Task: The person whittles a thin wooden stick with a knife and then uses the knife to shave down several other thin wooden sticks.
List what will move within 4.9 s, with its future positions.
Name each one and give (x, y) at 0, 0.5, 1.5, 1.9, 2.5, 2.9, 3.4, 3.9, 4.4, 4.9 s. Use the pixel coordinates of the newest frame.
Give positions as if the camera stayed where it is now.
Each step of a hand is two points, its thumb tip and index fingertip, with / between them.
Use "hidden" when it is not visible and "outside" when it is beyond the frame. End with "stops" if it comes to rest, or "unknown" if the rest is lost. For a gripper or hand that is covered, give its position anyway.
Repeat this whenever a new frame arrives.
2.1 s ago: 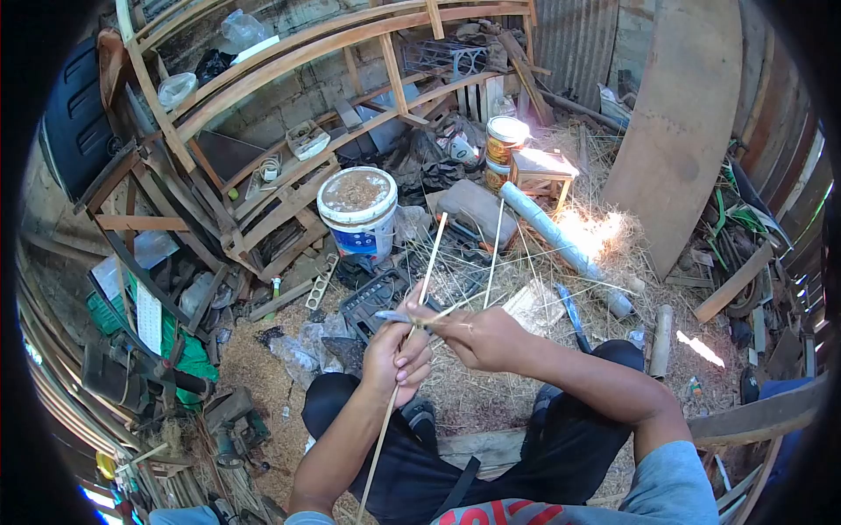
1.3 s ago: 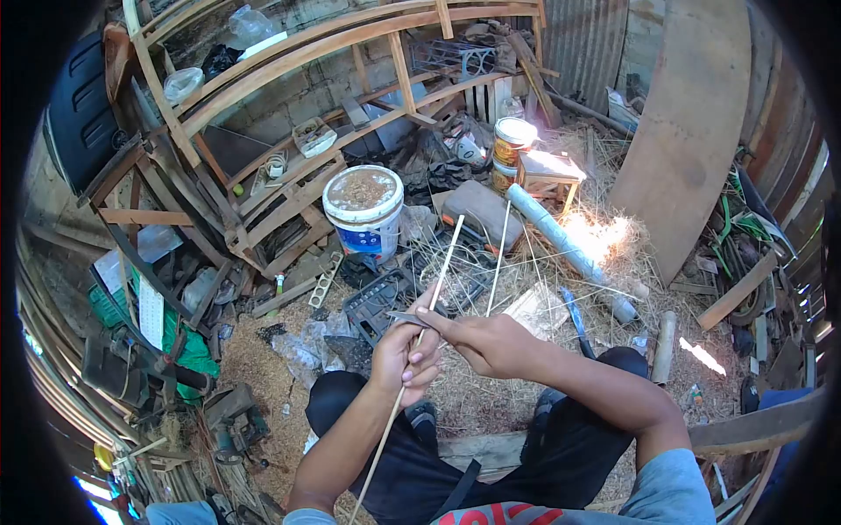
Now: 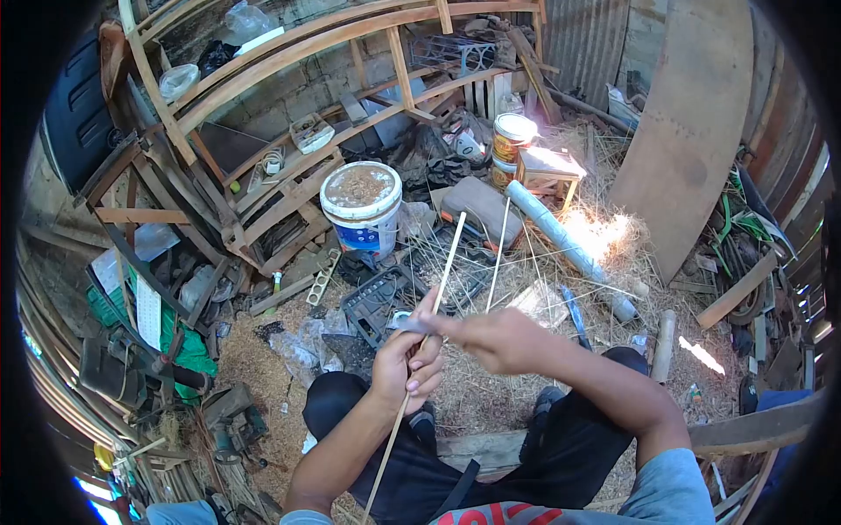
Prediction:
thin wooden stick: (413, 366) (429, 375) (418, 375) (399, 374) (432, 379) (417, 367) (417, 370) (424, 373) (401, 368) (408, 369)
knife with dark handle: (436, 328) (522, 219) (480, 236) (492, 243) (523, 218) (431, 327) (494, 231) (508, 225) (429, 327) (505, 234)
left hand: (423, 330)/(434, 294) (438, 345)/(454, 307) (431, 332)/(448, 298) (408, 330)/(421, 291) (437, 360)/(461, 317) (424, 331)/(439, 295) (425, 337)/(445, 297) (430, 353)/(452, 310) (412, 332)/(426, 291) (416, 331)/(429, 292)
right hand: (469, 345)/(431, 317) (521, 235)/(515, 203) (497, 264)/(480, 225) (497, 259)/(489, 231) (526, 233)/(517, 201) (462, 345)/(425, 316) (501, 265)/(491, 223) (510, 247)/(503, 205) (463, 348)/(422, 321) (504, 253)/(501, 224)

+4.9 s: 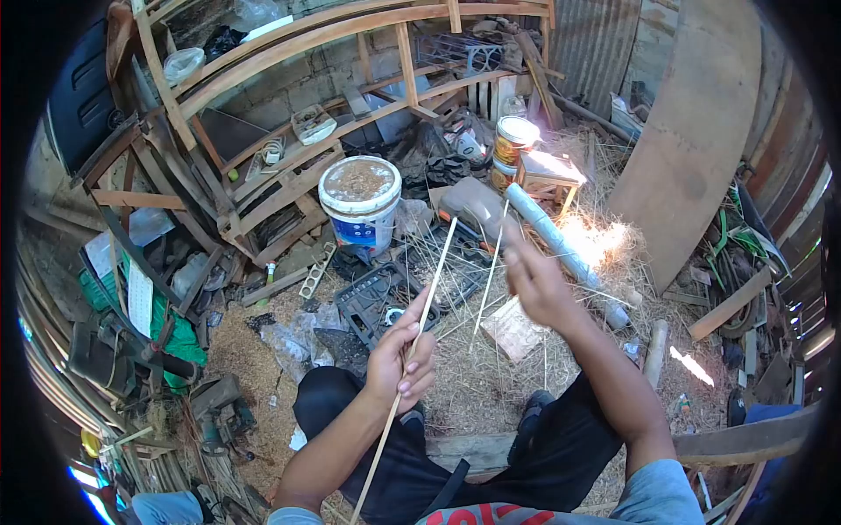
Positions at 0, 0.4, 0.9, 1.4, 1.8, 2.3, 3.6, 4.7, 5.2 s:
thin wooden stick: (406, 367) (403, 373) (405, 376) (409, 369) (425, 375) (422, 374) (428, 363) stops
knife with dark handle: (509, 236) (475, 253) (485, 265) (483, 307) (435, 328) (501, 243) (446, 325) (445, 318) (487, 256)
left hand: (416, 330)/(430, 291) (409, 321)/(428, 296) (411, 321)/(434, 305) (412, 323)/(428, 326) (435, 333)/(448, 340) (430, 339)/(450, 329) (436, 331)/(442, 295) (440, 329)/(443, 295) (431, 324)/(438, 289)
right hand: (507, 255)/(505, 226) (480, 287)/(465, 284) (483, 288)/(459, 310) (461, 315)/(480, 322) (457, 325)/(463, 315) (488, 247)/(505, 254) (457, 323)/(463, 321) (456, 308)/(461, 307) (485, 266)/(479, 259)

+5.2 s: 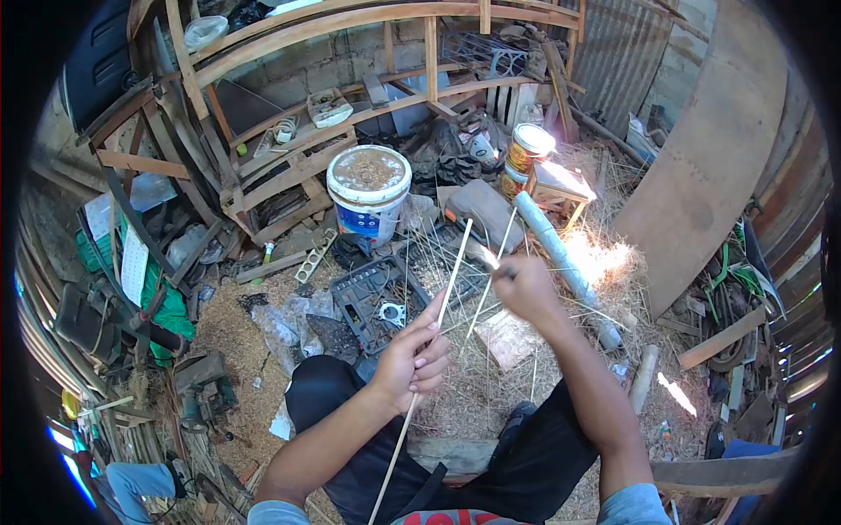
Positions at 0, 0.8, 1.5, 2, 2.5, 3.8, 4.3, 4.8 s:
thin wooden stick: (423, 370) (453, 371) (467, 378) (442, 359) (468, 372) (442, 368) (433, 367) (455, 377)
knife with dark handle: (495, 265) (548, 231) (557, 229) (453, 314) (561, 230) (485, 266) (454, 310) (549, 232)
left hand: (435, 329)/(444, 294) (463, 343)/(477, 309) (472, 364)/(491, 327) (453, 331)/(465, 297) (479, 358)/(491, 322) (455, 342)/(466, 308) (447, 333)/(459, 300) (464, 347)/(482, 310)
right hand: (493, 275)/(487, 267) (543, 235)/(544, 249) (557, 234)/(557, 241) (472, 313)/(476, 308) (556, 237)/(558, 245) (501, 273)/(502, 270) (472, 308)/(476, 305) (547, 238)/(547, 244)

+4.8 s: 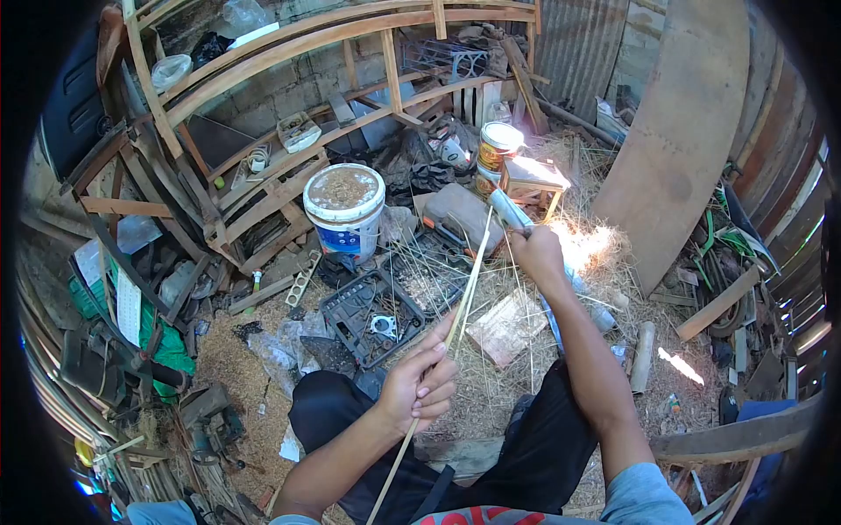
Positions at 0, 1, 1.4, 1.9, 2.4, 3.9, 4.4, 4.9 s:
thin wooden stick: (435, 377) (413, 370) (409, 375) (411, 369) (411, 374) (421, 374) (438, 390) (413, 385)
knife with dark handle: (518, 226) (494, 250) (448, 293) (422, 334) (488, 253) (439, 298) (505, 236) (434, 305)
left hand: (439, 346)/(454, 310) (421, 338)/(436, 302) (418, 342)/(433, 308) (418, 335)/(431, 303) (415, 339)/(430, 307) (428, 344)/(437, 305) (446, 360)/(456, 322) (419, 352)/(430, 313)
right hand: (515, 232)/(517, 238) (488, 254)/(488, 254) (450, 295)/(453, 293) (437, 331)/(439, 324) (483, 259)/(483, 257) (447, 306)/(448, 297) (506, 238)/(508, 239) (447, 309)/(449, 301)

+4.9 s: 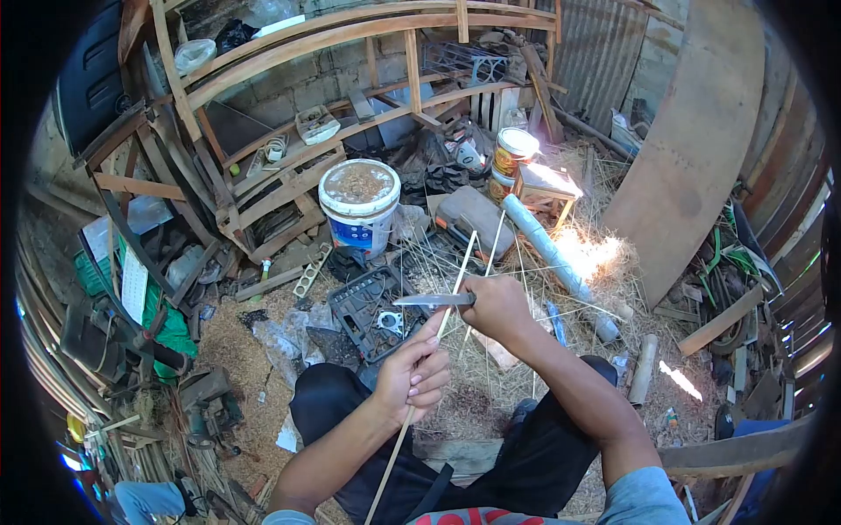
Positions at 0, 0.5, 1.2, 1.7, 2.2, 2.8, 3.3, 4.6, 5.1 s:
thin wooden stick: (424, 375) (433, 376) (437, 373) (455, 373) (454, 374) (452, 373) (440, 374) (417, 377) (427, 383)
knife with dark handle: (448, 299) (532, 226) (520, 247) (529, 241) (532, 240) (534, 232) (477, 271) (424, 296) (480, 240)
left hand: (434, 342)/(445, 305) (442, 344)/(456, 307) (445, 348)/(455, 311) (461, 360)/(472, 320) (461, 360)/(471, 324) (463, 358)/(469, 325) (455, 356)/(464, 327) (415, 332)/(426, 300) (432, 356)/(447, 316)
right hand: (460, 304)/(463, 296) (525, 233)/(527, 241) (513, 254)/(516, 252) (523, 248)/(521, 250) (523, 249)/(524, 247) (531, 245)/(531, 242) (486, 277)/(488, 274) (448, 324)/(432, 286) (485, 271)/(475, 228)

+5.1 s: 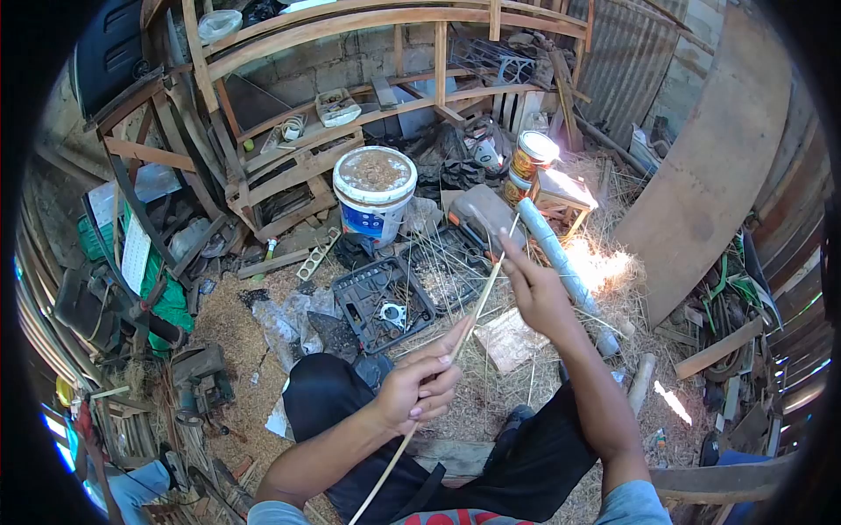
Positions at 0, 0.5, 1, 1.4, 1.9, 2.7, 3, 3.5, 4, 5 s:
thin wooden stick: (436, 387) (407, 379) (408, 379) (430, 391) (414, 389) (415, 384) (408, 384) (402, 380) (416, 387) (402, 382)
knife with dark handle: (505, 244) (424, 318) (428, 317) (508, 233) (465, 271) (498, 250) (441, 295) (434, 298) (515, 229) (432, 309)
left hand: (446, 360)/(463, 319) (416, 336)/(428, 299) (418, 334)/(429, 295) (443, 355)/(460, 316) (429, 345)/(443, 307) (429, 343)/(442, 299) (420, 339)/(433, 300) (415, 328)/(428, 290) (434, 344)/(452, 305) (420, 334)/(431, 301)
right hand: (505, 277)/(501, 232) (465, 339)/(430, 306) (460, 344)/(431, 307) (509, 271)/(506, 227) (488, 302)/(470, 264) (502, 287)/(489, 250) (471, 320)/(448, 282) (460, 335)/(440, 291) (518, 259)/(513, 224) (463, 335)/(433, 297)

